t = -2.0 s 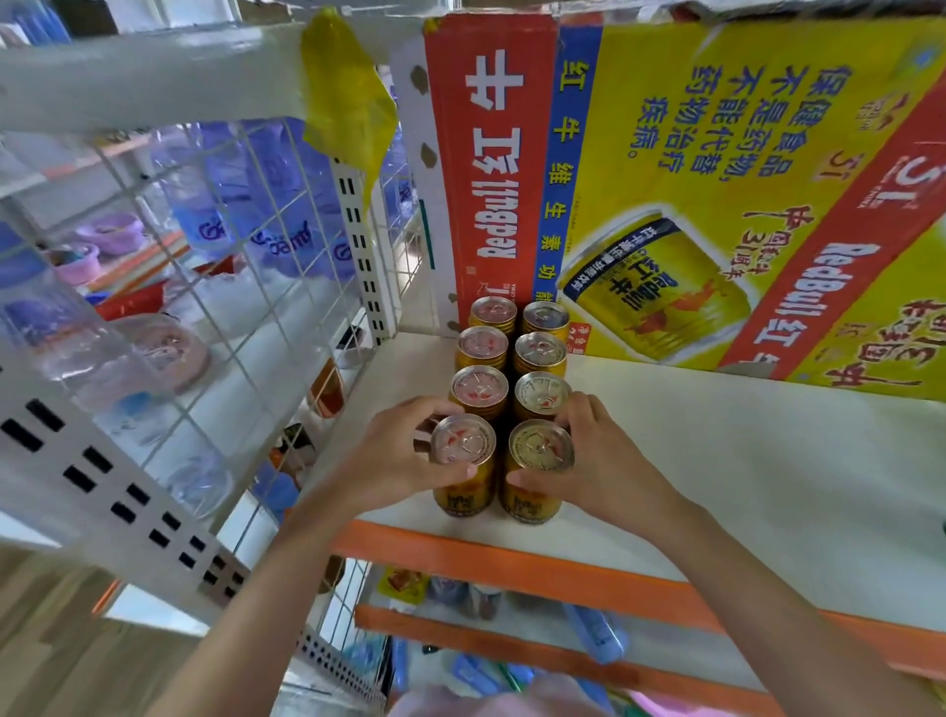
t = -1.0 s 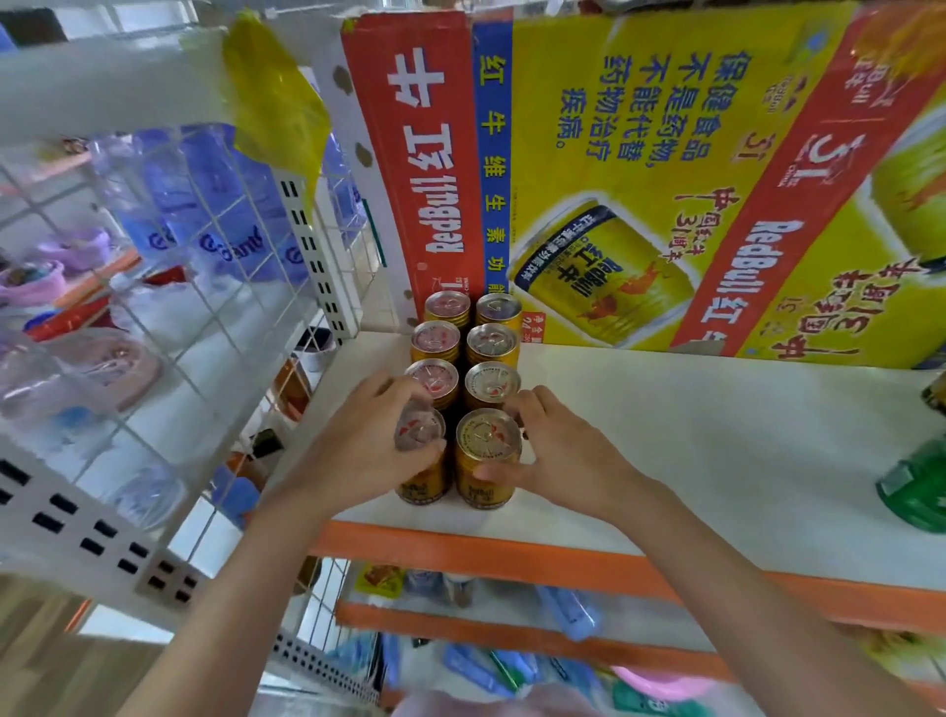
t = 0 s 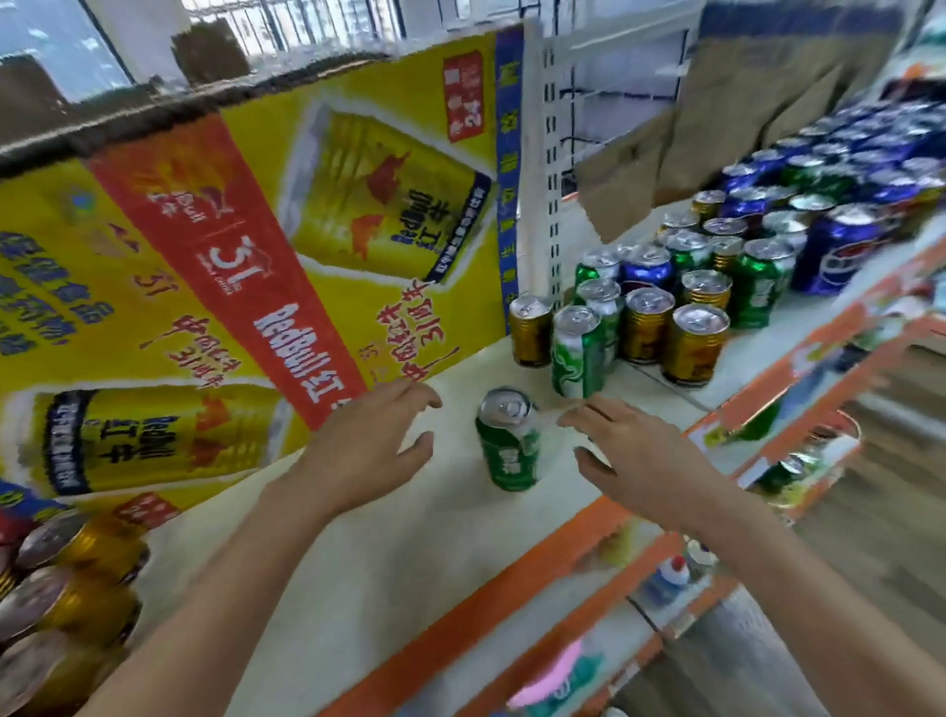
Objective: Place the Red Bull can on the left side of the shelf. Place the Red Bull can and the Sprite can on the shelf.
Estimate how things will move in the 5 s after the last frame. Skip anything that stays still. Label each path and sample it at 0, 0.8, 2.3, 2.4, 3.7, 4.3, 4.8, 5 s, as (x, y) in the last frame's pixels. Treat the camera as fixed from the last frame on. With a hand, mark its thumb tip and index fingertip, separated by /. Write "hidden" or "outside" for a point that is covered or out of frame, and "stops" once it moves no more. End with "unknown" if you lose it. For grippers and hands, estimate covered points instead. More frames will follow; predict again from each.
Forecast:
gold Red Bull can: (531, 328) (537, 325) (190, 523) (185, 518) (157, 515) (153, 517) (142, 503) (142, 503)
gold Red Bull can: (693, 344) (707, 327) (270, 496) (256, 497) (217, 488) (214, 483) (218, 472) (218, 472)
left hand: (440, 423)/(448, 389) (551, 319)/(546, 298) (207, 515)/(176, 483) (203, 507)/(164, 473) (161, 504)/(122, 482) (156, 507)/(117, 481) (162, 523)/(153, 500) (231, 485)/(221, 459)
right hand: (569, 437)/(548, 402) (684, 328)/(691, 291) (255, 513)/(254, 451) (239, 518)/(247, 456) (175, 506)/(222, 431) (177, 501)/(221, 431) (245, 494)/(237, 464) (315, 461)/(298, 433)

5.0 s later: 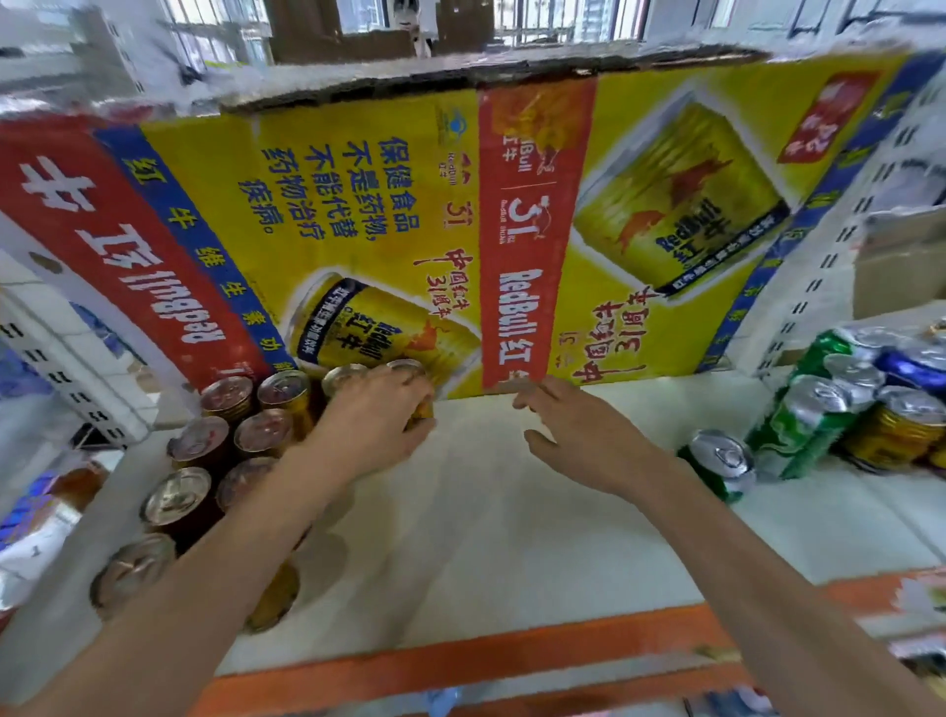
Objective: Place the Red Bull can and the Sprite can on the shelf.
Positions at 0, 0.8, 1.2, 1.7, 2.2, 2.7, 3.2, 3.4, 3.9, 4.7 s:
gold Red Bull can: (893, 429) (893, 429) (903, 428) (907, 428) (829, 313) (481, 412) (361, 465) (346, 453) stops
gold Red Bull can: hidden outside outside outside (943, 334) (563, 405) (421, 453) (408, 444) (390, 441) (390, 442)
left hand: (442, 410)/(435, 384) (848, 389)/(838, 367) (942, 415)/(929, 377) outside/(932, 390) (920, 292)/(842, 250) (527, 399)/(482, 364) (383, 466)/(351, 446) (368, 451)/(338, 423) (360, 450)/(329, 415) (349, 446)/(326, 404)
right hand: (521, 422)/(508, 390) outside/(942, 428) outside outside (894, 326)/(931, 271) (531, 414)/(540, 348) (401, 471)/(424, 401) (387, 467)/(414, 395) (362, 460)/(404, 377) (377, 453)/(409, 383)

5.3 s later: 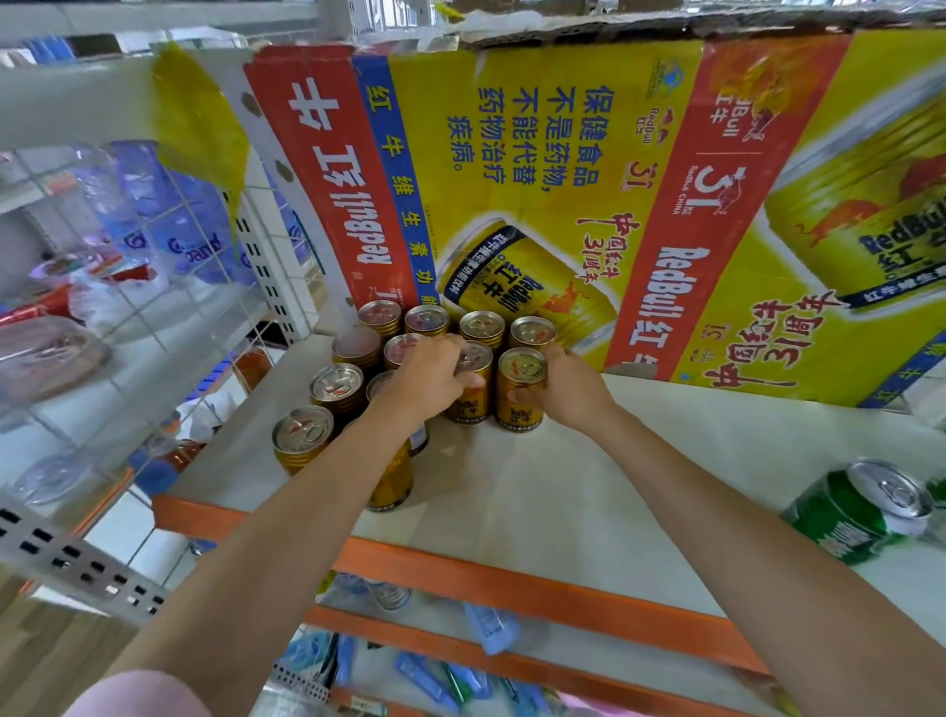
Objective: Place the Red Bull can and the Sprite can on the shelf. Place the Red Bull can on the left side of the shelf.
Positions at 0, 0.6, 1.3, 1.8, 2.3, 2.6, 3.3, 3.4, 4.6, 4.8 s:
gold Red Bull can: outside outside outside outside outside outside outside outside (537, 446) (498, 446)
gold Red Bull can: outside outside outside outside outside outside outside outside (605, 447) (569, 451)
left hand: (483, 377)/(467, 347) (499, 379)/(492, 350) (862, 383)/(856, 358) outside outside outside outside outside (561, 432)/(535, 399) (519, 440)/(494, 406)
right hand: (506, 394)/(542, 349) (549, 396)/(561, 365) outside outside outside outside outside outside (610, 453)/(580, 406) (562, 459)/(542, 409)

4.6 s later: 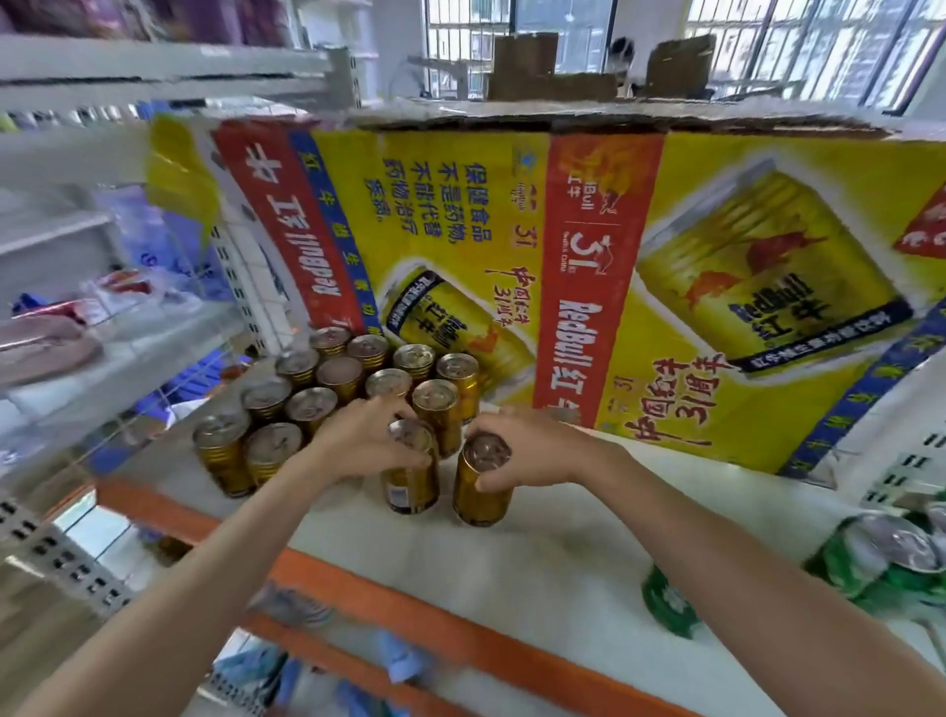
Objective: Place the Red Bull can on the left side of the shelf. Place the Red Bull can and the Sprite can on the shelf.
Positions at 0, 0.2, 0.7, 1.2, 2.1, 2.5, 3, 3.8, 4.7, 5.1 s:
gold Red Bull can: (409, 466) (389, 463) (375, 444) (385, 448) (383, 439) (377, 439) (399, 424) stops
gold Red Bull can: (483, 478) (454, 478) (422, 462) (423, 460) (413, 456) (407, 456) hidden hidden hidden hidden
left hand: (434, 456)/(424, 424) (403, 460)/(393, 428) (377, 448)/(363, 424) (395, 429)/(357, 425) (379, 443)/(364, 391) (373, 428)/(370, 417) (545, 434)/(550, 407) outside outside outside
right hand: (473, 481)/(463, 435) (435, 482)/(434, 435) (389, 463)/(435, 409) (406, 472)/(420, 415) (392, 458)/(426, 401) (388, 452)/(428, 392) (592, 463)/(577, 436) outside outside outside

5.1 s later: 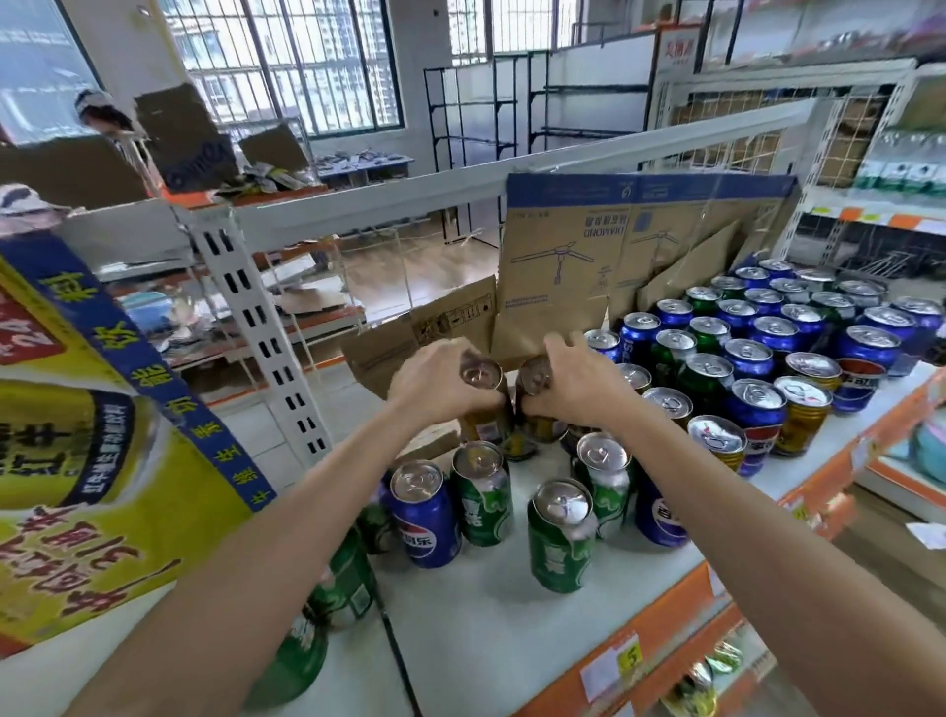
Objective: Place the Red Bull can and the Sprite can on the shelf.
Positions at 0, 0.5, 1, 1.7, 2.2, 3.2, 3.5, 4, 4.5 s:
gold Red Bull can: (482, 399) (154, 481) outside outside outside outside outside hidden outside
gold Red Bull can: (540, 399) (281, 460) outside outside outside outside outside outside outside
left hand: (507, 394)/(484, 359) (192, 439)/(156, 402) outside outside outside outside outside outside outside
right hand: (519, 403)/(543, 351) (245, 473)/(280, 395) outside outside outside outside outside outside outside

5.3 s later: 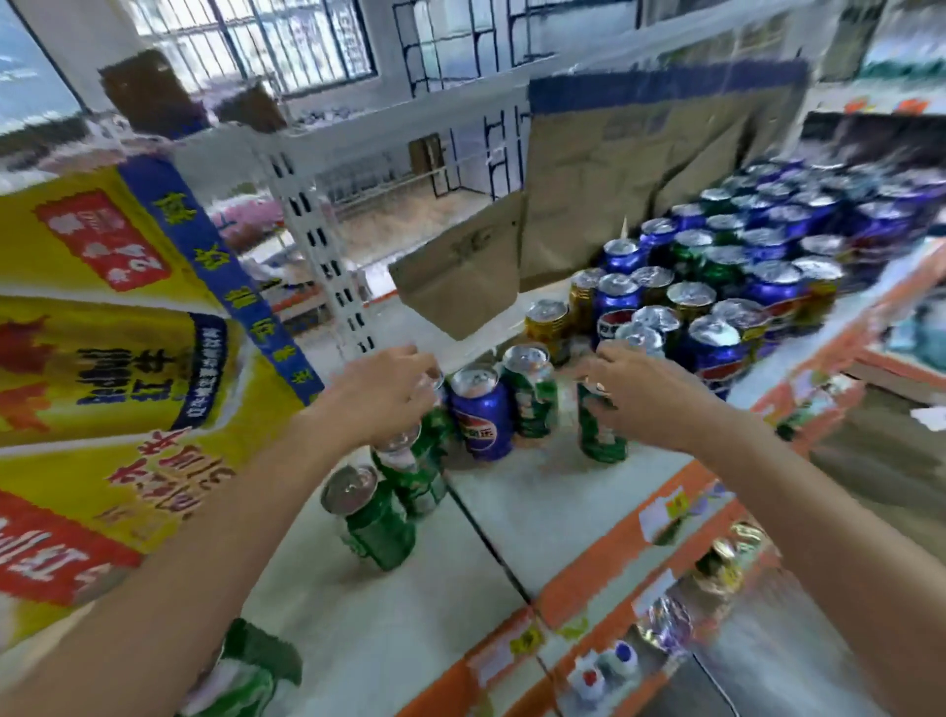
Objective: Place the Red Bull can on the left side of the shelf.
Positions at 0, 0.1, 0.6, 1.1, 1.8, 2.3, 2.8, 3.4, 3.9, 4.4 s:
gold Red Bull can: (547, 328) (547, 328) (556, 325) (552, 311) (242, 386) outside outside outside outside outside
gold Red Bull can: (656, 322) (656, 322) (691, 290) (652, 305) (370, 359) outside (37, 715) (41, 695) (40, 665) (25, 641)
left hand: (435, 381)/(438, 371) (464, 359)/(465, 347) (557, 336)/(543, 302) (567, 322)/(540, 290) (284, 367)/(216, 330) outside outside outside outside outside
right hand: (576, 389)/(568, 361) (618, 365)/(614, 340) (666, 311)/(672, 290) (653, 322)/(654, 294) (365, 378)/(339, 297) outside outside outside/(1, 638) (39, 690)/(33, 608) (18, 661)/(30, 570)

